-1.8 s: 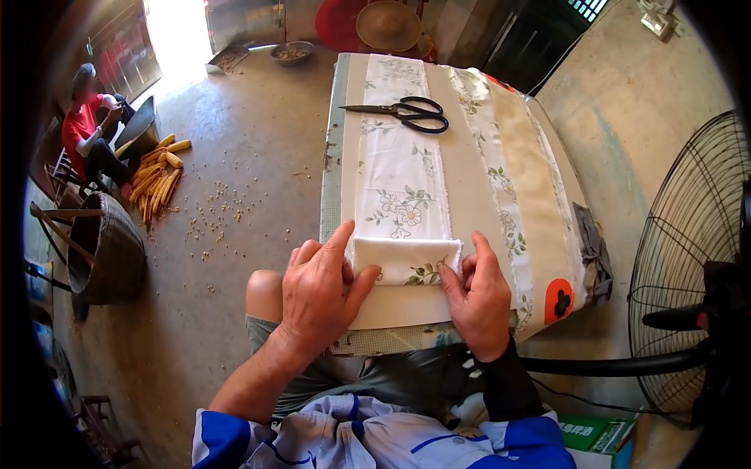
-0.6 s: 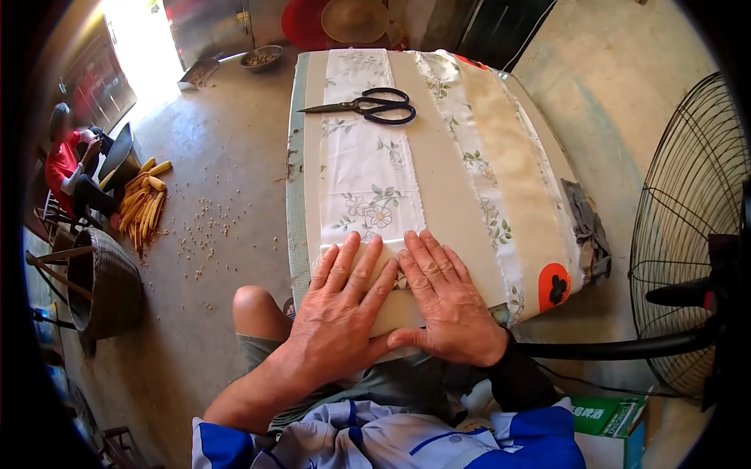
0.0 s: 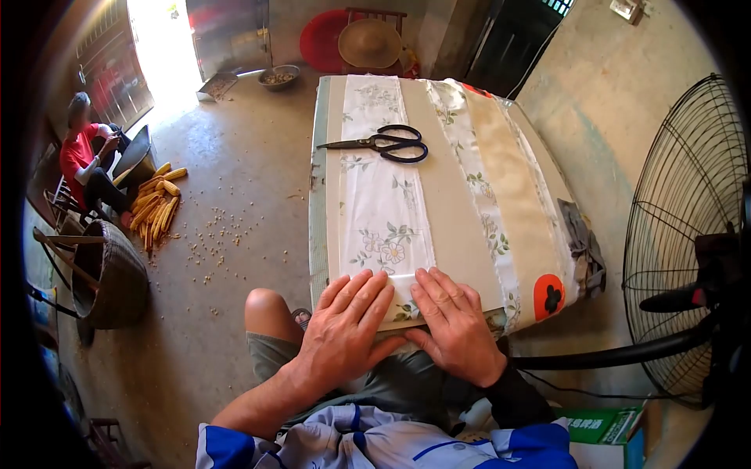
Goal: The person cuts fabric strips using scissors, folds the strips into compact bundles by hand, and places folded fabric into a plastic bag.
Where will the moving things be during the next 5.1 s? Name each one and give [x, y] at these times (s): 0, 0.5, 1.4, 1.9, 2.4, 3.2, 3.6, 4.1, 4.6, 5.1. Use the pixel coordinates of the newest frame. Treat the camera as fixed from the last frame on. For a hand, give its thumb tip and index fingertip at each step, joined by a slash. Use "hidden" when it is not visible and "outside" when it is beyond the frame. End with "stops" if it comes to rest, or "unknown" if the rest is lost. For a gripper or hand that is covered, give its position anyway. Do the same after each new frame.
left hand: [398, 337]/[390, 289] [382, 340]/[386, 308] [356, 302]/[343, 265] [353, 289]/[333, 245] [413, 330]/[399, 267] [391, 333]/[383, 280] [376, 337]/[374, 301] [352, 320]/[358, 292] [355, 288]/[339, 246] [351, 283]/[331, 236]
right hand: [409, 334]/[416, 288] [437, 331]/[424, 304] [434, 296]/[456, 256] [424, 282]/[454, 243] [426, 278]/[449, 241] [400, 330]/[416, 272] [428, 333]/[423, 297] [437, 311]/[437, 273] [427, 283]/[456, 240] [422, 275]/[446, 236]

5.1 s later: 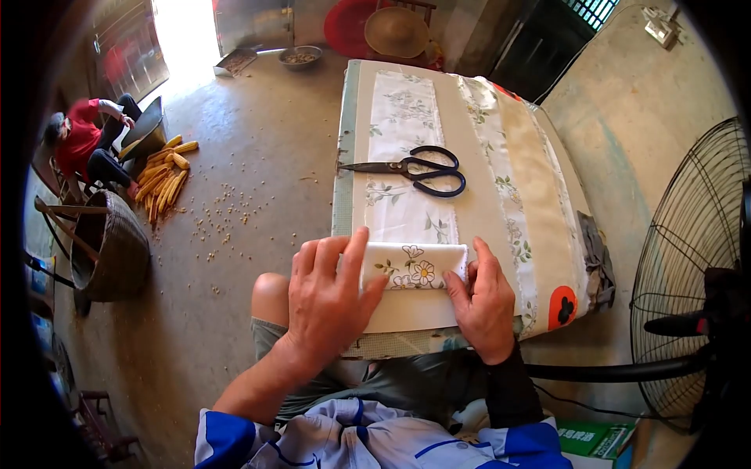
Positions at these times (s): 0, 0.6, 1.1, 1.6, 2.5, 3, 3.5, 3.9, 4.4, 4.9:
white floral fabric strip: [410, 218] [413, 214] [416, 214] [415, 247] [414, 245] [410, 239] [405, 229] [403, 226] [395, 223] [407, 202]
dark-handled scissors: [410, 169] [410, 169] [410, 169] [410, 169] [410, 169] [410, 169] [410, 169] [410, 169] [401, 204] [400, 112]
left hand: [376, 280]/[362, 230] [417, 313]/[412, 255] [424, 319]/[413, 256] [403, 347]/[409, 303] [382, 294]/[373, 249] [375, 278]/[358, 226] [433, 332]/[421, 263] [433, 336]/[424, 263] stops
right hand: [448, 277]/[477, 240] [400, 316]/[425, 255] [414, 320]/[437, 255] [435, 343]/[437, 304] [454, 300]/[476, 259] [450, 283]/[465, 247] [448, 282]/[452, 257] [417, 309]/[436, 260] [418, 228]/[412, 199] [404, 125]/[402, 112]

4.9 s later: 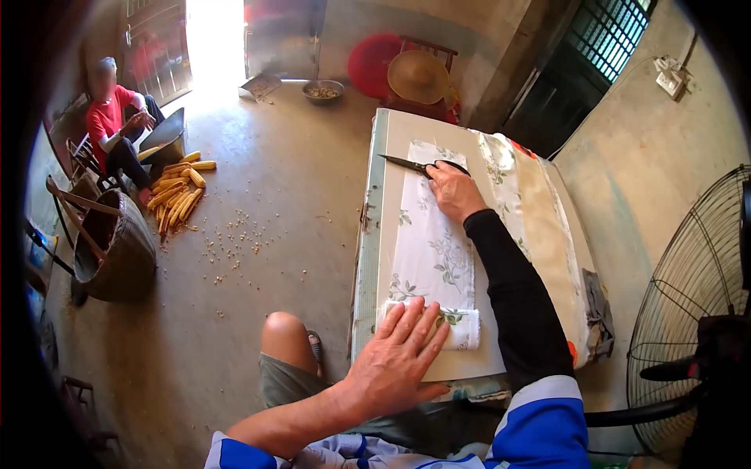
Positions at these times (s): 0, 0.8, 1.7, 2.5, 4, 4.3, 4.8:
white floral fabric strip: [432, 264] [435, 249] [441, 310] [444, 291] [442, 274] [445, 276] [441, 263]
dark-handled scissors: [425, 169] [446, 188] stops
left hand: [444, 387]/[445, 324] [443, 386]/[443, 325] [408, 388]/[424, 362] [404, 340]/[402, 284] [458, 377]/[454, 323] [455, 367]/[451, 323] [461, 333]/[458, 310]
right hand: [428, 183]/[427, 169] [443, 333]/[442, 299] [465, 386]/[466, 362] [470, 347]/[501, 313] [428, 372]/[456, 327] [479, 359]/[485, 329] [478, 301]/[463, 285]

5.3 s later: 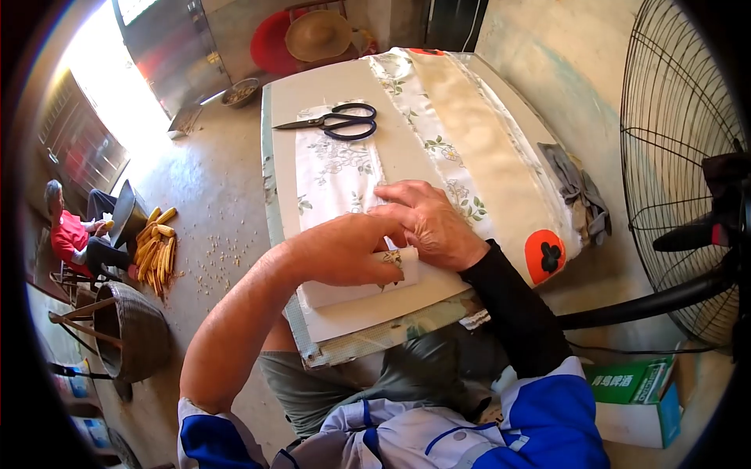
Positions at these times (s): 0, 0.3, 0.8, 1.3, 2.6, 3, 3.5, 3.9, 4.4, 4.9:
white floral fabric strip: [343, 199] [341, 198] [341, 192] [343, 207] [344, 251] [339, 233] [337, 230] [341, 221] [339, 223] [347, 259]
left hand: [399, 273]/[400, 249] [397, 276]/[400, 252] [390, 271]/[375, 234] [383, 280]/[378, 262] [326, 337]/[326, 307] [321, 300]/[296, 261] [317, 287]/[287, 246] [386, 317]/[361, 256] [386, 325]/[362, 260] [357, 346]/[350, 313]
right hand: [394, 227]/[375, 212] [391, 229]/[373, 212] [387, 227]/[376, 210] [397, 215]/[381, 191] [418, 314]/[399, 284] [404, 285]/[416, 240] [395, 271]/[392, 249] [397, 275]/[394, 252] [369, 306]/[370, 255] [405, 333]/[384, 306]

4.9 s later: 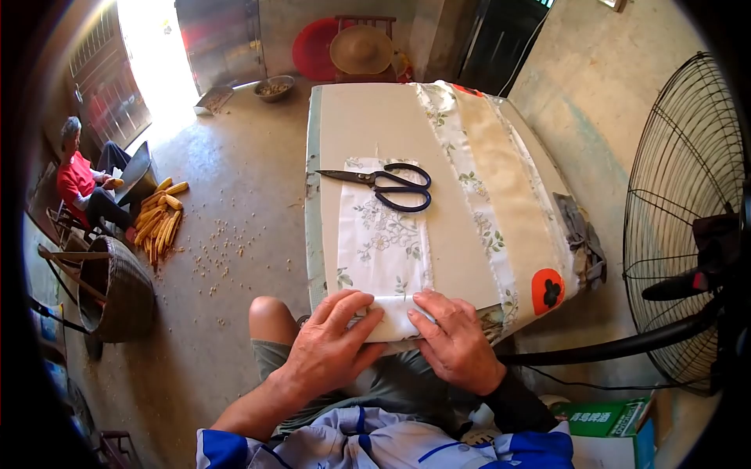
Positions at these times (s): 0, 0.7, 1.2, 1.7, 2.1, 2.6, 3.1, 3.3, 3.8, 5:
white floral fabric strip: [385, 264] [384, 251] [382, 245] [383, 236] [384, 260] [384, 265] [384, 257] [385, 254] [394, 255] [380, 234]
dark-handled scissors: [379, 182] [379, 182] [379, 182] [379, 182] [379, 182] [379, 182] [379, 182] [379, 182] [379, 182] [352, 149]
left hand: [378, 346]/[381, 313] [352, 300]/[348, 261] [354, 284]/[344, 240] [395, 313]/[389, 266] [392, 340]/[388, 292] [368, 328]/[379, 296] [360, 285]/[350, 234] [361, 276]/[348, 227] [384, 290]/[381, 250] [412, 321]/[401, 261]
right hand: [423, 340]/[412, 311] [426, 302]/[438, 261] [422, 292]/[429, 257] [411, 295]/[416, 267] [417, 332]/[418, 296] [431, 324]/[425, 292] [426, 287]/[447, 251] [422, 279]/[449, 244] [415, 271]/[438, 237] [383, 170]/[380, 152]

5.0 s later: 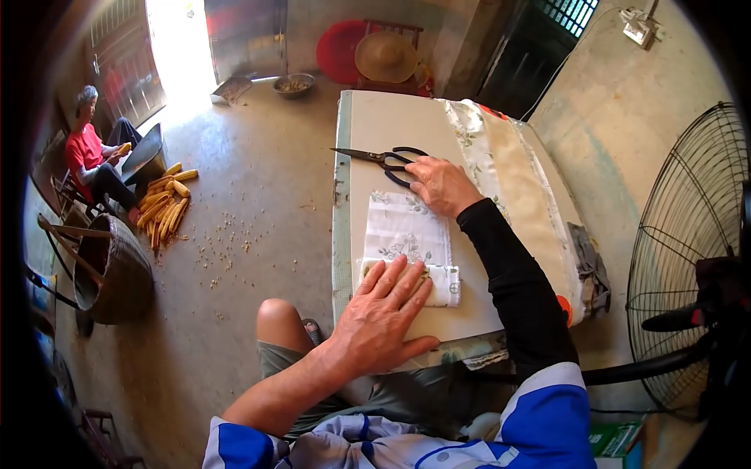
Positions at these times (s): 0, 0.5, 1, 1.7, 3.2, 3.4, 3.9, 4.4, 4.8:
white floral fabric strip: [411, 252] [415, 260] [417, 298] [421, 277] [415, 289] [417, 281] [415, 273] [423, 270] [442, 332]
left hand: [434, 340]/[429, 280] [431, 350]/[432, 300] [387, 355]/[401, 326] [386, 301]/[387, 258] [389, 316]/[393, 282] [391, 295]/[384, 255] [396, 289]/[399, 256] [398, 288]/[407, 264] [419, 327]/[425, 317]
right hand: [413, 186]/[411, 167] [437, 334]/[440, 295] [452, 354]/[448, 324] [454, 310]/[475, 269] [451, 319]/[460, 279] [449, 299]/[474, 254] [441, 282]/[449, 257] [439, 292]/[447, 258] [461, 349]/[466, 324]

